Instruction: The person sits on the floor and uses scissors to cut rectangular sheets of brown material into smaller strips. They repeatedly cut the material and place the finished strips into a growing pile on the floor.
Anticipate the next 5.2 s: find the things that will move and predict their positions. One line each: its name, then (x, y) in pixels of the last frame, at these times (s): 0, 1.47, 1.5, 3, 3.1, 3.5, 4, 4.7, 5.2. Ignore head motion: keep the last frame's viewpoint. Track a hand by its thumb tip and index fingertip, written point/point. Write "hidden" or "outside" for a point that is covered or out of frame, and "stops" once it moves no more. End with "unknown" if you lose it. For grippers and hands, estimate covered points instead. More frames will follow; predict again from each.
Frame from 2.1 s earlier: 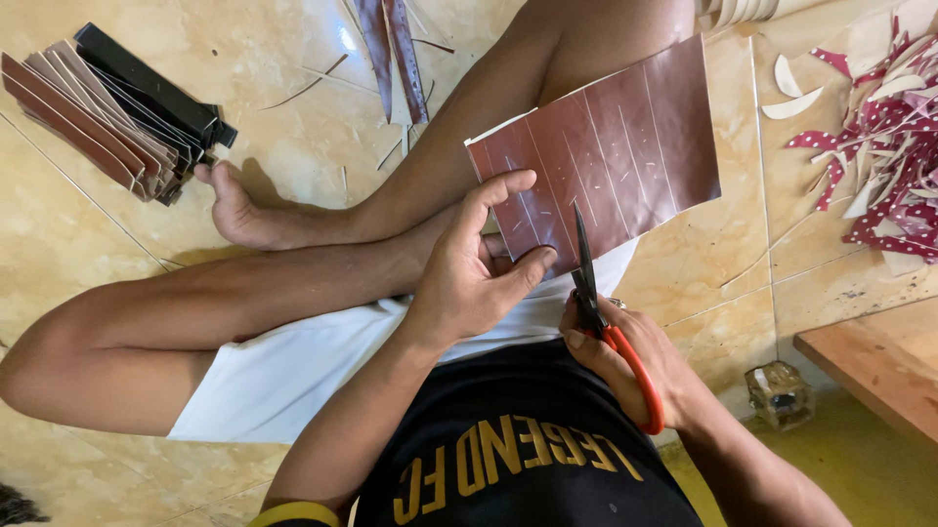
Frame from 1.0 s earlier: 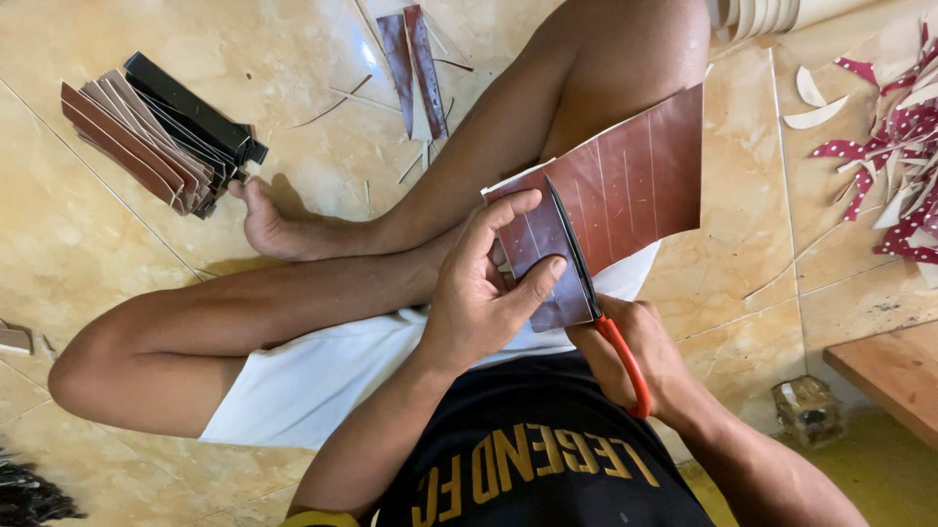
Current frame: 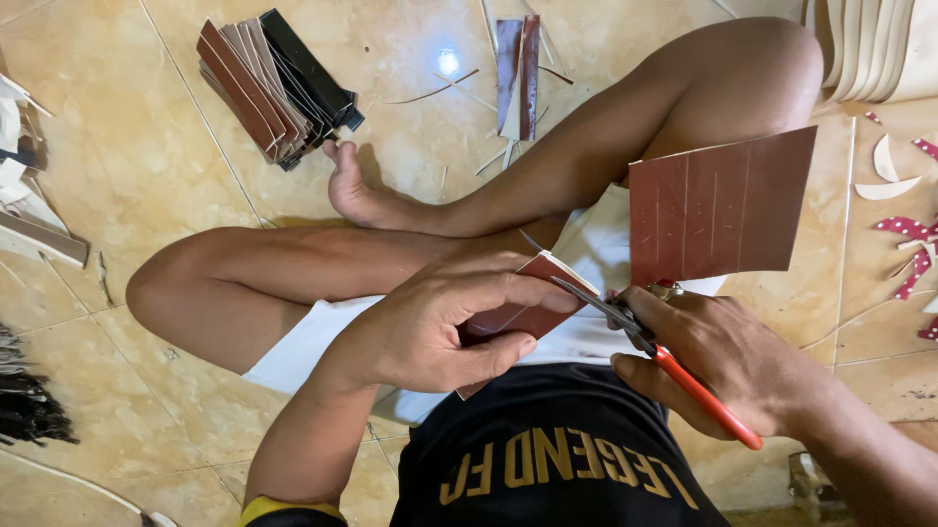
red-handled scissors: (639, 334) (500, 261) (502, 259) (496, 253) (497, 250) (534, 264) (923, 242) (785, 363) (689, 334)
brown lined leather sheet: (715, 208) (715, 208) (715, 208) (715, 208) (715, 208) (715, 208) (715, 208) (705, 164) (706, 190)
brown leather strip: (520, 310) (388, 100) (388, 99) (400, 192) (419, 197) (271, 120) (250, 91) stops
left hand: (528, 350)/(569, 304) (403, 240)/(337, 145) (403, 241)/(336, 146) (382, 225)/(341, 109) (400, 225)/(402, 141) (266, 120)/(254, 96) (414, 149)/(395, 121) (658, 235)/(663, 179) (659, 271)/(663, 205)
right hand: (617, 365)/(632, 321) (467, 296)/(482, 251) (467, 297)/(482, 252) (457, 267)/(483, 282) (459, 268)/(487, 291) (516, 293)/(532, 322) (838, 243)/(876, 242) (748, 352)/(747, 359) (661, 352)/(665, 353)

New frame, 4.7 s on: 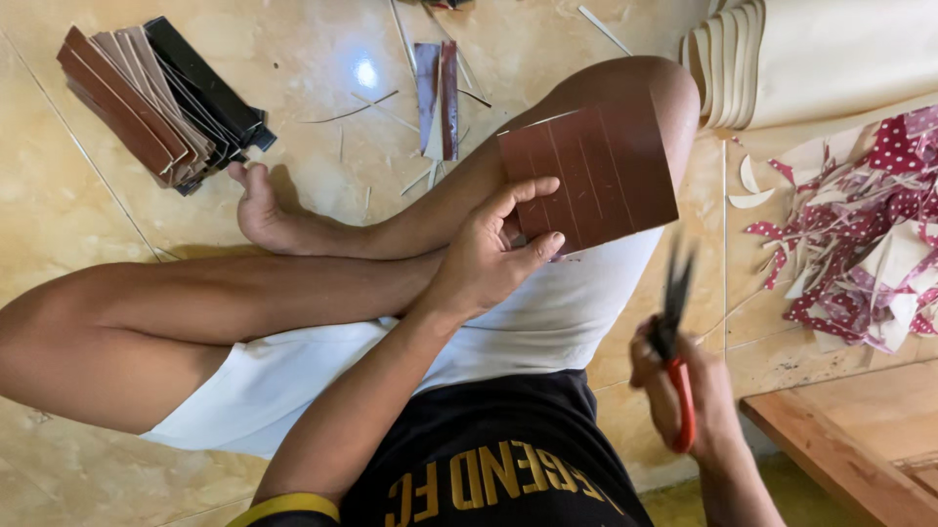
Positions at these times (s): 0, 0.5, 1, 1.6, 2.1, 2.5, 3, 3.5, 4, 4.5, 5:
red-handled scissors: (670, 340) (593, 325) (589, 332) (587, 312) (580, 299) (503, 319) (464, 293) (476, 288) (460, 254) (457, 254) (468, 275)
brown lined leather sheet: (589, 173) (595, 195) (592, 201) (583, 228) (608, 211) stops
brown leather strip: hidden hidden hidden hidden (544, 270) (375, 163) (324, 164) (316, 164) (349, 214) (334, 237) (275, 216)
left hand: (558, 239)/(557, 187) (562, 271)/(559, 211) (565, 263)/(561, 207) (568, 254)/(559, 198) (541, 300)/(549, 247) (414, 234)/(367, 150) (374, 253)/(320, 143) (376, 263)/(307, 132) (377, 236)/(289, 112) (371, 260)/(286, 136) (269, 198)/(272, 157)
right hand: (641, 334)/(641, 341) (572, 345)/(575, 346) (570, 346)/(581, 373) (561, 318)/(569, 342) (559, 312)/(564, 345) (483, 346)/(485, 321) (427, 328)/(444, 288) (444, 307)/(463, 314) (418, 289)/(436, 281) (424, 285)/(445, 292) (447, 301)/(461, 334)

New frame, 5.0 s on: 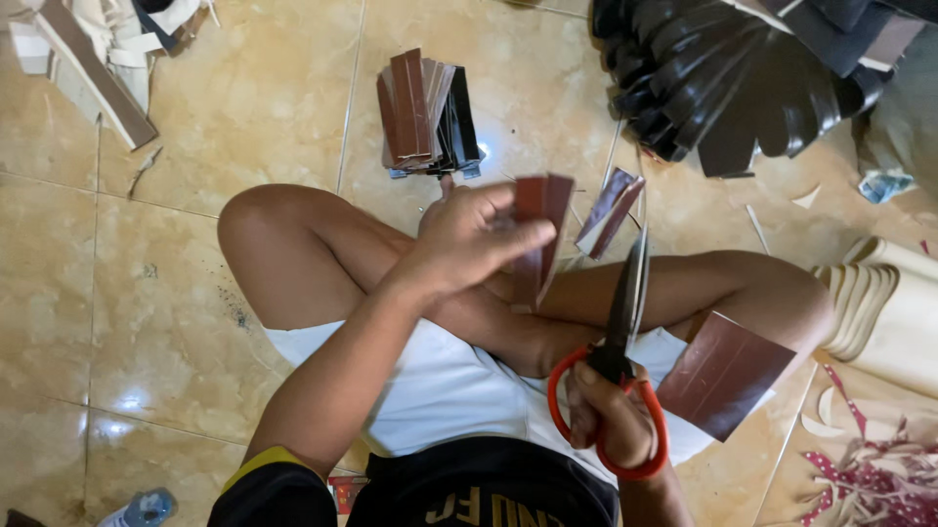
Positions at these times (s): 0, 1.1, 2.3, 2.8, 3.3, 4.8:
red-handled scissors: (614, 356) (801, 437) (650, 361) (657, 359) (675, 351) (632, 348)
brown lined leather sheet: (724, 375) (710, 370) (713, 227) (712, 275) (711, 295) (685, 214)
brown leather strip: (538, 237) (416, 109) stops
left hand: (540, 224)/(547, 200) (695, 394)/(721, 351) (678, 316)/(711, 227) (698, 298)/(723, 220) (707, 327)/(738, 248) (661, 289)/(690, 209)
right hand: (586, 365)/(579, 397) (742, 425)/(737, 405) (614, 368)/(616, 360) (621, 360)/(622, 371) (634, 355)/(631, 376) (602, 348)/(600, 361)

